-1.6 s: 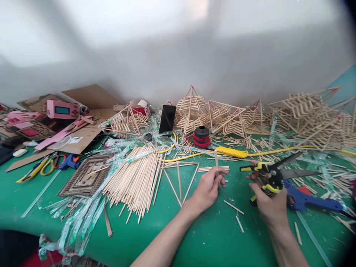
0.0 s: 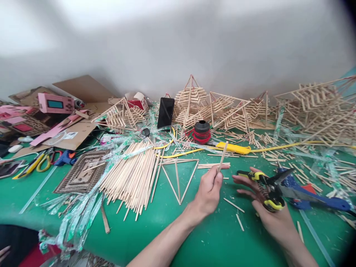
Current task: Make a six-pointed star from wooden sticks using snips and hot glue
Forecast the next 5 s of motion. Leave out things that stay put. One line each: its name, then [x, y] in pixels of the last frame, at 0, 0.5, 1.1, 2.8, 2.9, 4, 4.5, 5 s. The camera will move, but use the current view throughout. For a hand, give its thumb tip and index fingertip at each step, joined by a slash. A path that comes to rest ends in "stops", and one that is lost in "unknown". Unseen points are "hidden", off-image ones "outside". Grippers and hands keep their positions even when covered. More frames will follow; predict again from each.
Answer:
yellow and black snips: [268, 188] [259, 188] [244, 184] [242, 182] [247, 179] [274, 182] [233, 151] [234, 151]
long wooden stick: [222, 159] [224, 171] [229, 173] hidden hidden [277, 172] [275, 119] [264, 124]
left hand: [224, 173]/[229, 168] [225, 179]/[229, 170] [221, 184]/[232, 179] unknown
right hand: [247, 197]/[245, 173] [267, 208]/[256, 173] [264, 204]/[246, 168] [265, 193]/[246, 171] [264, 193]/[249, 167] [254, 189]/[246, 177] [225, 159]/[221, 148] [221, 151]/[221, 146]

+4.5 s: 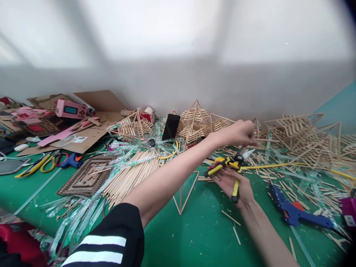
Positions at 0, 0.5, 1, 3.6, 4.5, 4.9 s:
yellow and black snips: [231, 165] [231, 165] [231, 164] [283, 192] [291, 200] [281, 193]
long wooden stick: [263, 140] [255, 144] [257, 144] hidden [226, 160] [216, 174]
bundle of short wooden sticks: [205, 179] [205, 179] [205, 179] [205, 179] [205, 179] [214, 178]
left hand: [261, 146]/[246, 149] [253, 148]/[246, 154] [254, 146]/[248, 148] [270, 158]/[265, 152] [223, 176]/[224, 171] [225, 179]/[231, 180]
right hand: [224, 171]/[220, 162] [221, 164]/[221, 160] [217, 162]/[219, 160] [267, 190]/[267, 177] [272, 196]/[273, 182] [262, 192]/[265, 180]

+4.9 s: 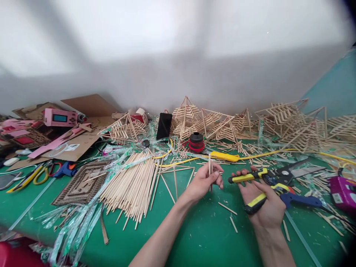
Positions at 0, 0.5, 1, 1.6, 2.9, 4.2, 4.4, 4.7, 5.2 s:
yellow and black snips: [271, 179] [277, 181] [281, 180] [278, 179] [291, 179] [227, 190] stops
bundle of short wooden sticks: [207, 173] [216, 171] [217, 165] [199, 159] [216, 189] [201, 181] [202, 179] [200, 180] [209, 183]
left hand: [218, 172]/[225, 172] [210, 176]/[214, 171] [215, 172]/[222, 171] [204, 155]/[204, 157] [201, 190]/[211, 191] [213, 180]/[214, 184] [212, 178]/[213, 182] [210, 178]/[216, 180] [217, 183]/[225, 184]
right hand: [254, 180]/[257, 168] [260, 181]/[261, 168] [265, 182]/[265, 168] [268, 183]/[266, 170] [268, 181]/[271, 171] [226, 164]/[226, 166] [227, 167]/[226, 169] [233, 167]/[232, 170] [216, 182]/[212, 181]

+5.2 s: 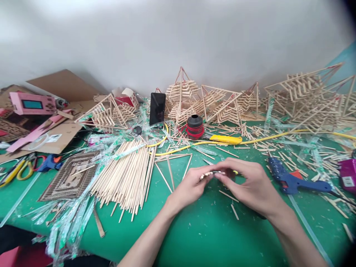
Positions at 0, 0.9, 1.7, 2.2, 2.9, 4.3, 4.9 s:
bundle of short wooden sticks: [209, 174] [217, 174] [225, 179] [226, 170] [213, 176] [214, 187] [212, 195]
left hand: [219, 174]/[227, 173] [222, 186]/[229, 183] [214, 164]/[214, 155] [212, 168]/[227, 149] [213, 179]/[223, 181] [217, 194]/[223, 196] [214, 205]/[234, 201]
right hand: [217, 173]/[213, 172] [212, 176]/[210, 179] [225, 177]/[225, 181] [222, 170]/[221, 174] [215, 175]/[212, 166] [208, 192]/[203, 184] [205, 202]/[197, 179]

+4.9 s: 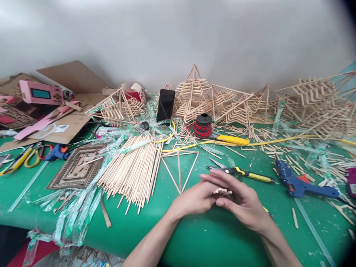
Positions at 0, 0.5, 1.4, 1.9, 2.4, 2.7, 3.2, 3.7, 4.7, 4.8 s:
yellow and black snips: [237, 174] [237, 174] [237, 174] [237, 174] [237, 174] [237, 174] [237, 174] [237, 174] [235, 156] [235, 156]
bundle of short wooden sticks: [221, 192] [224, 199] [264, 161] [255, 163] [248, 164] [252, 166] [251, 159] [242, 153] [215, 149] [214, 157]
triangular wooden stick frame: [180, 168] [180, 168] [180, 168] [183, 156] [185, 146] stops
left hand: [222, 202]/[242, 200] [224, 204]/[241, 201] [181, 152]/[180, 144] [178, 138]/[180, 137] [189, 135]/[191, 125] [177, 126]/[181, 122] [249, 166]/[249, 155] [235, 162]/[233, 169] [212, 155]/[211, 161] [209, 162]/[210, 165]
right hand: [215, 198]/[209, 175] [215, 200]/[208, 197] [259, 159]/[250, 159] [253, 152]/[248, 153] [257, 150]/[256, 150] [258, 147]/[259, 150] [260, 152]/[259, 151] [253, 156]/[254, 151] [235, 167]/[238, 167] [240, 166]/[244, 164]

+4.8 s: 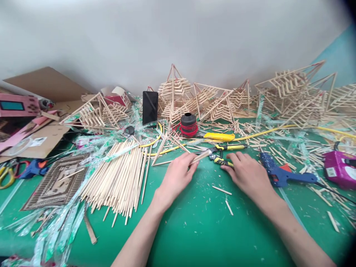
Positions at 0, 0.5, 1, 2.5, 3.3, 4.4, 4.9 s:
bundle of short wooden sticks: [200, 156] [188, 175] [192, 173] [191, 169] [194, 167] stops
large blue hot glue gun: [280, 174] [280, 174] [280, 174] [280, 174] [283, 172] [274, 135] [252, 136]
short wooden stick: hidden hidden [195, 186] [195, 186] [197, 155] [201, 135] [202, 145]
thin wooden offcut: [222, 190] [222, 190] [218, 197] hidden hidden hidden hidden
left hand: [196, 163]/[197, 165] [198, 180]/[200, 178] [191, 186]/[193, 184] [186, 174]/[186, 176] [192, 160]/[201, 155] [203, 138]/[206, 136] [196, 148]/[199, 148]
right hand: [227, 162]/[231, 160] [268, 176]/[291, 164] [233, 202]/[220, 194] [215, 207]/[216, 181] [289, 184]/[295, 168] [254, 142]/[259, 147] unknown

